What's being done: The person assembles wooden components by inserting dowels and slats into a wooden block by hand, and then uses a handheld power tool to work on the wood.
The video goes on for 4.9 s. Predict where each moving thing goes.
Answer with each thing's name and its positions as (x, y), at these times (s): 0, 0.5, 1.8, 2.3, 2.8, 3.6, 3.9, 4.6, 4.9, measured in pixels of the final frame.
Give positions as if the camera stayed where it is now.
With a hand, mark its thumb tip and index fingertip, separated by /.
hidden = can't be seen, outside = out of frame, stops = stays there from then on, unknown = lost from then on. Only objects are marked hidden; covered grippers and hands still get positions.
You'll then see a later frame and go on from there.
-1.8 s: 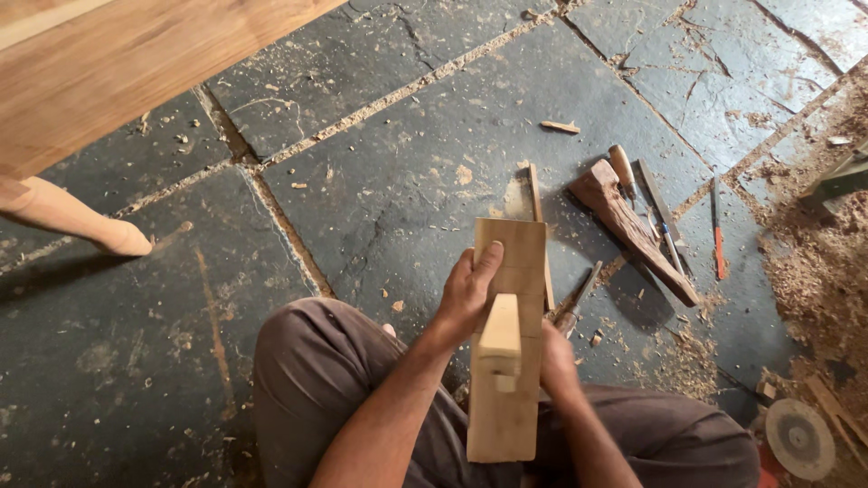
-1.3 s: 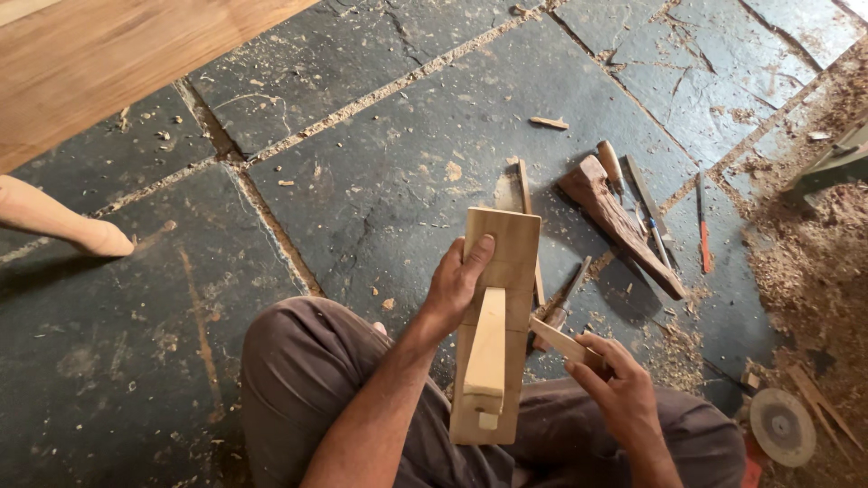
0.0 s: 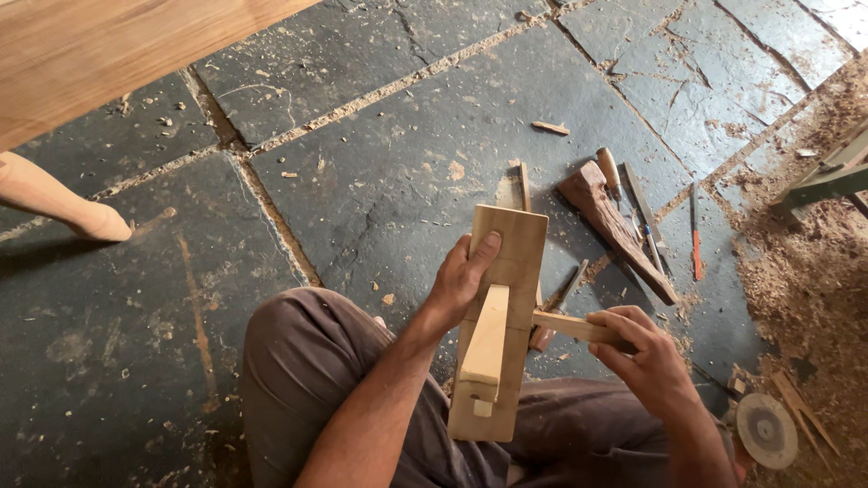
wooden plank with square hole: (498, 324) (497, 326) (495, 323) (496, 321) (496, 324) (485, 309) (482, 320) stops
long wooden piece with tenon ends: (484, 346) (495, 349) (533, 326) (541, 326) (544, 332) (512, 288) (507, 313) stops
thin tapered wooden slat: (578, 328) (562, 330) (548, 309) (551, 306) (557, 310) (638, 320) (543, 334) (558, 318) (564, 311)
left hand: (493, 236)/(501, 249) (497, 240)/(503, 249) (498, 237)/(488, 250) (503, 239)/(487, 253) (507, 243)/(492, 257) (476, 227)/(474, 250) (484, 235)/(471, 246) stops
right hand: (591, 347)/(590, 319) (566, 348)/(562, 325) (537, 331)/(538, 309) (533, 330)/(534, 309) (557, 319)/(546, 311) (676, 332)/(669, 336) (540, 329)/(538, 325) (529, 338)/(536, 330) (602, 328)/(582, 324)

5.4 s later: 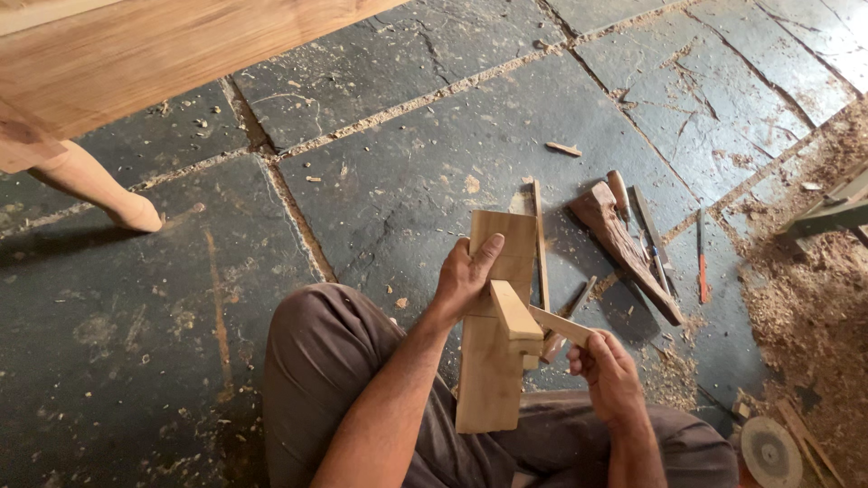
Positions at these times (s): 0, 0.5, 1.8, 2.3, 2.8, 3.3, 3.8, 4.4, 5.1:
long wooden piece with tenon ends: (517, 319) (531, 324) (529, 317) (526, 333) (571, 342) (632, 271) (566, 226) (548, 205) (560, 269)
thin tapered wooden slat: (563, 327) (548, 305) (565, 314) (543, 330) (539, 327) stops
left hand: (497, 240)/(483, 255) (502, 242)/(482, 254) (509, 243)/(490, 248) (505, 249)/(485, 250) (508, 247)/(484, 248) (507, 245)/(483, 247) (519, 249)/(497, 248) (520, 248)/(501, 250) (507, 234)/(490, 235)
right hand: (597, 336)/(578, 337) (552, 310)/(536, 312) (587, 314)/(577, 310) (532, 326)/(546, 310) (523, 331)/(534, 296) (630, 274)/(628, 271) (570, 229)/(555, 231) (527, 246)/(526, 234) (544, 276)/(551, 253)

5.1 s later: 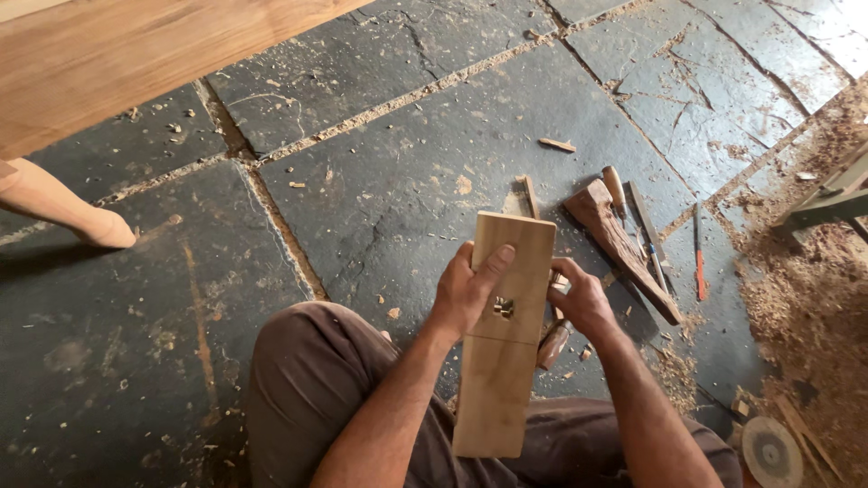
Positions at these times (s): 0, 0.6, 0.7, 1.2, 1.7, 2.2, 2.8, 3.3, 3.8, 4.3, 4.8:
wooden plank with square hole: (502, 335) (482, 343) (483, 343) (498, 353) (495, 351) (497, 353) stops
long wooden piece with tenon ends: (557, 281) (529, 291) (529, 288) hidden hidden hidden (532, 311) (535, 310) (538, 313) stops
left hand: (505, 254)/(486, 250) (483, 245)/(487, 247) (488, 247)/(491, 249) (510, 257)/(501, 260) (511, 260)/(502, 263) (513, 261)/(503, 268) stops
right hand: (540, 288)/(548, 264) (531, 295)/(528, 269) (527, 294)/(528, 268) (529, 295)/(531, 286) (543, 289)/(538, 284) (553, 280)/(543, 281) (554, 284)/(542, 283) (549, 286)/(544, 282) (553, 284)/(545, 280) (553, 278)/(543, 276) (555, 277)/(544, 276)

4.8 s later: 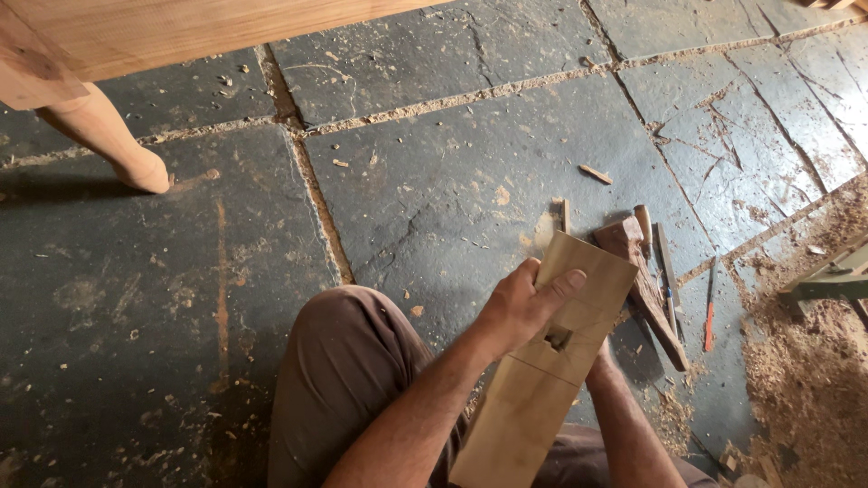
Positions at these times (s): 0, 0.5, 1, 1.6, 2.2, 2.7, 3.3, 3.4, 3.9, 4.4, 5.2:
wooden plank with square hole: (542, 369) (540, 369) (535, 363) (532, 364) (531, 357) stops
long wooden piece with tenon ends: (556, 336) (552, 337) (549, 335) (550, 332) (545, 326) (534, 323) (527, 320) (527, 320) (528, 319) (532, 321) (540, 324)
thin tapered wooden slat: hidden hidden hidden hidden (592, 369) (597, 372) (594, 379) (592, 381) (589, 381) (610, 389) (600, 374)
left hand: (577, 276)/(556, 284) (576, 276)/(555, 283) (570, 275)/(543, 282) (566, 275)/(536, 288) (561, 265)/(541, 276) (549, 262)/(542, 269) (542, 260)/(535, 267) (540, 260)/(535, 266) (542, 258)/(539, 263) (548, 261)/(540, 269) (555, 269)/(539, 276)
right hand: (577, 300)/(565, 298) (564, 319)/(563, 318) (547, 326)/(549, 316) (537, 362)/(544, 343) (605, 383)/(597, 372) (628, 404)/(629, 381) (616, 414)/(626, 388) (615, 416)/(624, 391) (618, 417)/(636, 391) (681, 403)/(645, 413) (641, 378)/(607, 389)

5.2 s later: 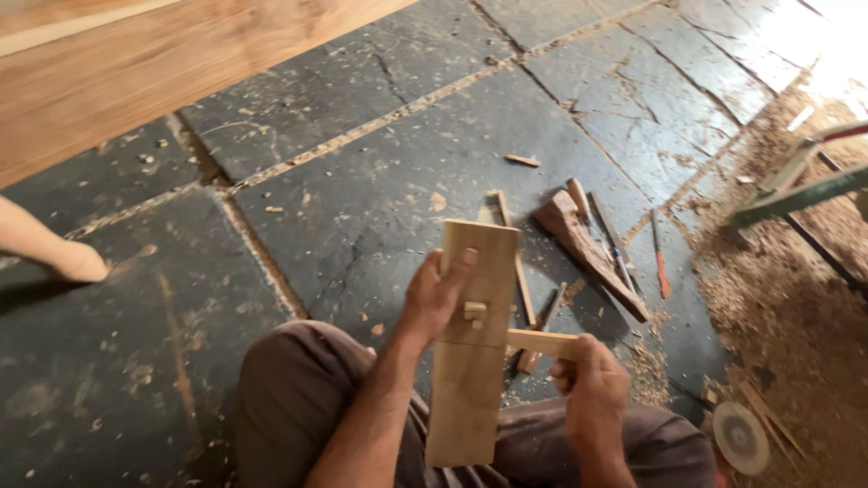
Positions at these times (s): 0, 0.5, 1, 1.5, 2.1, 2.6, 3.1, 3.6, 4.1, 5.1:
thin tapered wooden slat: (545, 343) (528, 329) stops
right hand: (580, 337)/(555, 355) (526, 331)/(508, 326) (492, 346)/(515, 316) (486, 345)/(516, 319) (485, 345)/(515, 321) (488, 345)/(516, 321) (489, 345)/(517, 321) (488, 346)/(516, 322) (495, 345)/(514, 321) (495, 345)/(509, 321)

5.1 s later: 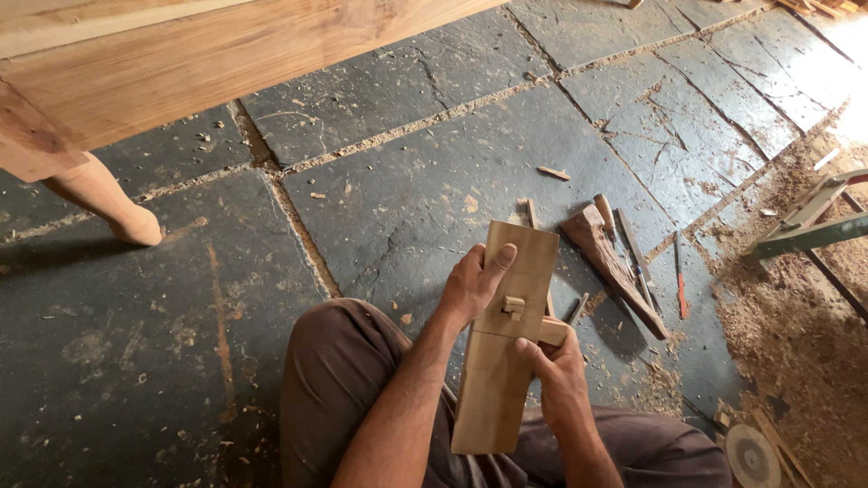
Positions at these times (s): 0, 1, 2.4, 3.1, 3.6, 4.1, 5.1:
long wooden piece with tenon ends: (513, 306) (513, 306) (512, 307) (521, 320) stops
thin tapered wooden slat: (552, 331) (553, 332) (559, 330) (560, 346) (574, 355) (572, 350) (566, 356)
left hand: (509, 253)/(495, 268) (512, 254)/(497, 267) (513, 252)/(501, 267) (530, 262)/(519, 269) (531, 262)/(517, 270) (525, 259)/(507, 276) (530, 261)/(511, 277)
right hand: (523, 341)/(536, 322) (528, 339)/(536, 326) (554, 335)/(540, 333) (553, 355)/(563, 369) (576, 370)/(569, 339) (573, 367)/(568, 335) (576, 315)/(541, 330)

